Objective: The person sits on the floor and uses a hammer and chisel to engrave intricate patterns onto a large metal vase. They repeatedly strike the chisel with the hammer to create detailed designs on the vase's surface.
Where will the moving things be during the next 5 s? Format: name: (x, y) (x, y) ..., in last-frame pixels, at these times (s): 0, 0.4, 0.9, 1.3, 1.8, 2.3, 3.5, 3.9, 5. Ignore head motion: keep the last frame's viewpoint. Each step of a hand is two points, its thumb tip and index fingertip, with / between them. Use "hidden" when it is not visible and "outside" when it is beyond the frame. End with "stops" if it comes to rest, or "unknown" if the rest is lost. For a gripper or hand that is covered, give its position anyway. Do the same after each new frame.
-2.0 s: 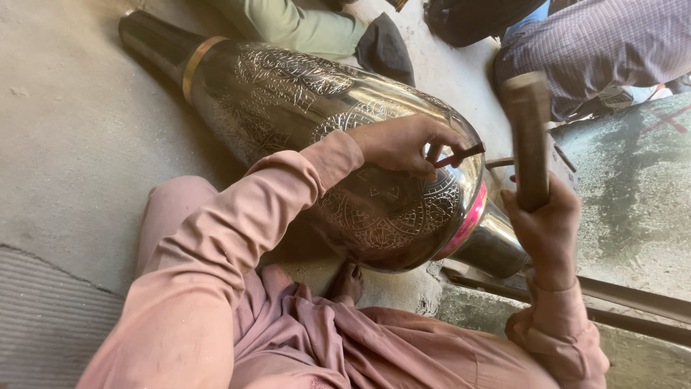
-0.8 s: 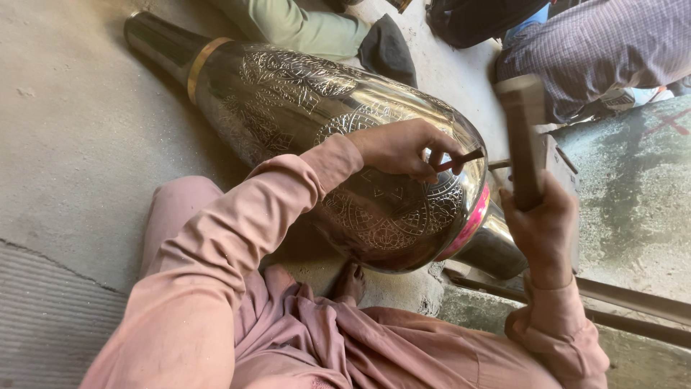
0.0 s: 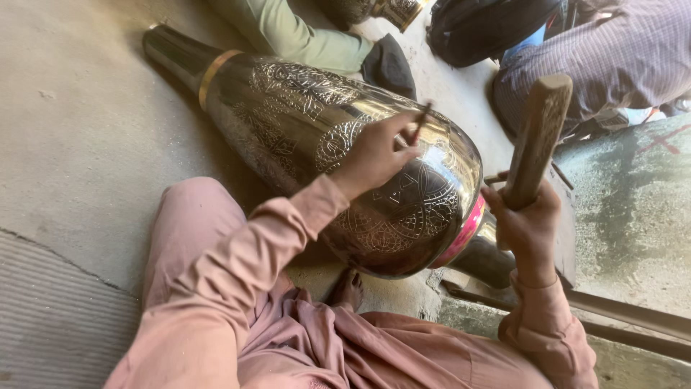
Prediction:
wooden mallet stick: (533, 151) (476, 132) (453, 108) (474, 104) (476, 96) (481, 102) (457, 130) (455, 151) (467, 105)
small red-banded chisel: (418, 129) (382, 149) (382, 145) (388, 137) (394, 136) (396, 137) (384, 155) (384, 165) (388, 142)
left hand: (422, 148)/(425, 120) (398, 151)/(385, 143) (399, 145)/(385, 141) (402, 141)/(391, 134) (409, 142)/(397, 134) (412, 143)/(401, 134) (400, 155)/(389, 153) (398, 162)/(390, 159) (405, 148)/(392, 143)
right hand: (485, 190)/(499, 182) (490, 145)/(484, 102) (426, 108)/(401, 81) (436, 101)/(434, 85) (437, 88)/(423, 64) (438, 100)/(439, 95) (419, 128)/(401, 104) (417, 153)/(397, 135) (430, 98)/(412, 74)

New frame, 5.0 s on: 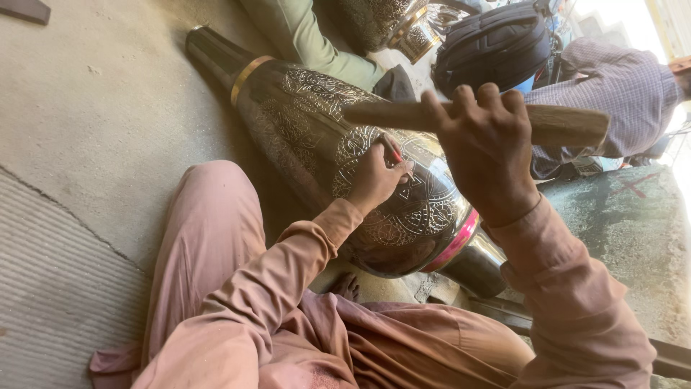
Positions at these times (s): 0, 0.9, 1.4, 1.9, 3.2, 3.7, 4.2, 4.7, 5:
wooden mallet stick: (475, 120) (485, 163) (442, 160) (457, 160) (522, 167) (533, 176) (534, 170) (524, 141) (526, 155)
small red-banded chisel: (395, 155) (301, 151) (296, 155) (288, 149) (456, 150) (450, 145) (442, 140) (435, 134) (432, 135)
left hand: (410, 161)/(399, 155) (313, 155)/(308, 148) (303, 153)/(300, 145) (299, 149)/(291, 136) (438, 174)/(459, 156) (438, 169)/(454, 151) (436, 164)/(448, 139) (433, 158)/(440, 139) (431, 158)/(435, 134)
right hand: (444, 111)/(431, 89) (515, 172)/(521, 140) (470, 164)/(477, 136) (460, 174)/(486, 140) (523, 199)/(542, 173) (535, 196)/(536, 162) (535, 170)/(532, 145) (531, 153)/(523, 119) (520, 149)/(516, 131)

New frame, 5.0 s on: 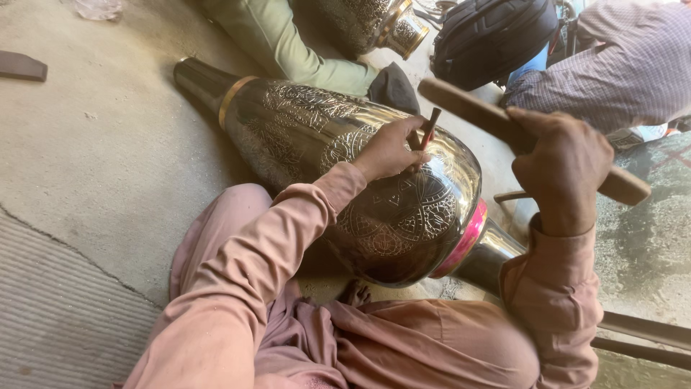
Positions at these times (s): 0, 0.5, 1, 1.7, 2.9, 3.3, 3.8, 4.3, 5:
wooden mallet stick: (531, 140) (514, 109) (521, 121) (512, 153) (549, 238) (538, 251) (527, 251) (499, 243) (537, 208)
small red-banded chisel: (429, 132) (418, 135) (413, 138) (453, 145) (461, 192) (460, 201) (455, 206) (447, 204) (447, 143)
left hand: (430, 156)/(432, 131) (425, 158)/(425, 132) (422, 156)/(413, 140) (438, 171)/(458, 152) (436, 201)/(471, 201) (434, 205)/(459, 209) (430, 208)/(459, 212) (429, 207)/(450, 216) (440, 173)/(447, 150)
right hand: (524, 134)/(517, 116) (527, 115)/(511, 84) (508, 114)/(482, 97) (510, 199)/(538, 164) (510, 256)/(539, 242) (515, 263)/(540, 247) (514, 266)/(544, 249) (510, 259)/(528, 245) (507, 240)/(543, 214)

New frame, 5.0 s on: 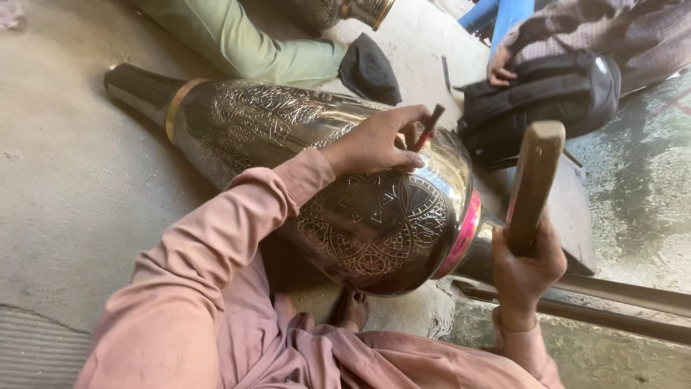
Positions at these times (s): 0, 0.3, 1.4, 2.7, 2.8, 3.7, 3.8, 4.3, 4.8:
wooden mallet stick: (531, 192) (526, 137) (508, 93) (536, 98) (535, 105) (517, 110) (497, 126) (515, 106) (496, 127)
small red-banded chisel: (426, 131) (428, 129) (403, 113) (404, 116) (416, 120) (435, 131) (435, 132) (432, 130) (393, 132)
left hand: (422, 166)/(428, 138) (419, 162)/(440, 131) (409, 138)/(408, 116) (412, 144)/(410, 128) (417, 152)/(421, 134) (425, 160)/(442, 136) (425, 159)/(442, 136) (422, 159)/(437, 132) (407, 153)/(400, 119)
right hand: (501, 229)/(537, 199) (523, 186)/(548, 136) (506, 102)/(479, 76) (526, 81)/(499, 74) (535, 105)/(525, 82) (507, 161)/(528, 148) (513, 173)/(521, 158) (512, 157)/(527, 142) (496, 148)/(502, 135)

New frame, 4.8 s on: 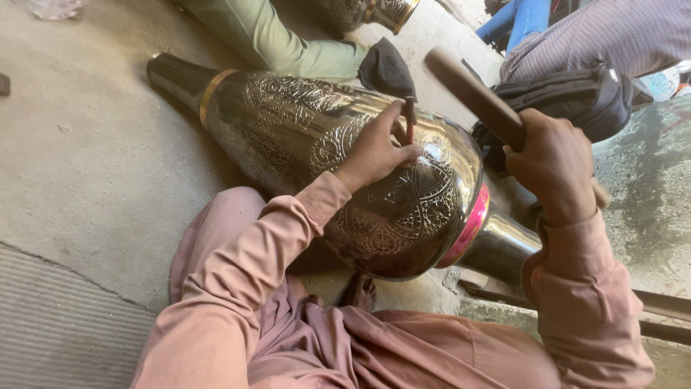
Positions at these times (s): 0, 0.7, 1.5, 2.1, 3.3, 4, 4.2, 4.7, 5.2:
wooden mallet stick: (510, 126) (503, 105) (511, 120) (496, 100) (535, 185) (533, 223) (531, 217) (512, 195) (537, 108)
small red-banded chisel: (410, 126) (409, 125) (429, 128) (433, 132) (460, 160) (455, 194) (458, 171) (458, 172) (426, 120)
left hand: (423, 147)/(418, 115) (421, 145)/(416, 113) (427, 156)/(439, 121) (430, 162)/(442, 130) (434, 179)/(475, 156) (429, 195)/(461, 197) (434, 187)/(468, 177) (434, 184)/(464, 174) (425, 147)/(430, 120)
right hand: (509, 146)/(516, 134) (505, 106)/(494, 102) (513, 137)/(510, 124) (507, 130)/(508, 114) (491, 215)/(508, 213) (503, 222)/(512, 234) (506, 217)/(517, 227) (512, 216)/(516, 226) (533, 132)/(536, 116)

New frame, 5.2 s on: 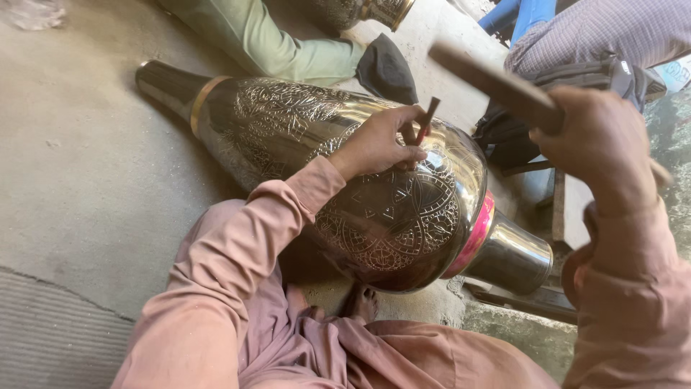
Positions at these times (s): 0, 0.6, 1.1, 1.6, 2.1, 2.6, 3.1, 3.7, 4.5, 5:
wooden mallet stick: (540, 111) (517, 91) (509, 120) (548, 162) (543, 189) (488, 205) (515, 223) (513, 206) (520, 203) (534, 214)
small red-banded chisel: (424, 125) (394, 122) (452, 142) (460, 162) (456, 171) (450, 204) (456, 204) (458, 193) (455, 185) (445, 190)
left hand: (423, 153)/(429, 125) (411, 146)/(399, 127) (438, 170)/(465, 148) (437, 185)/(470, 169) (431, 193)/(467, 178) (431, 207)/(458, 210) (430, 207)/(459, 210) (434, 201)/(461, 199) (429, 198)/(451, 197) (423, 198)/(442, 203)
right hand: (536, 136)/(539, 119) (510, 98)/(498, 91) (502, 169)/(521, 152) (512, 208)/(529, 197) (501, 215)/(517, 219) (506, 226)/(517, 222) (509, 224)/(520, 232) (508, 228)/(514, 230) (502, 223)/(512, 226) (501, 224)/(513, 221)

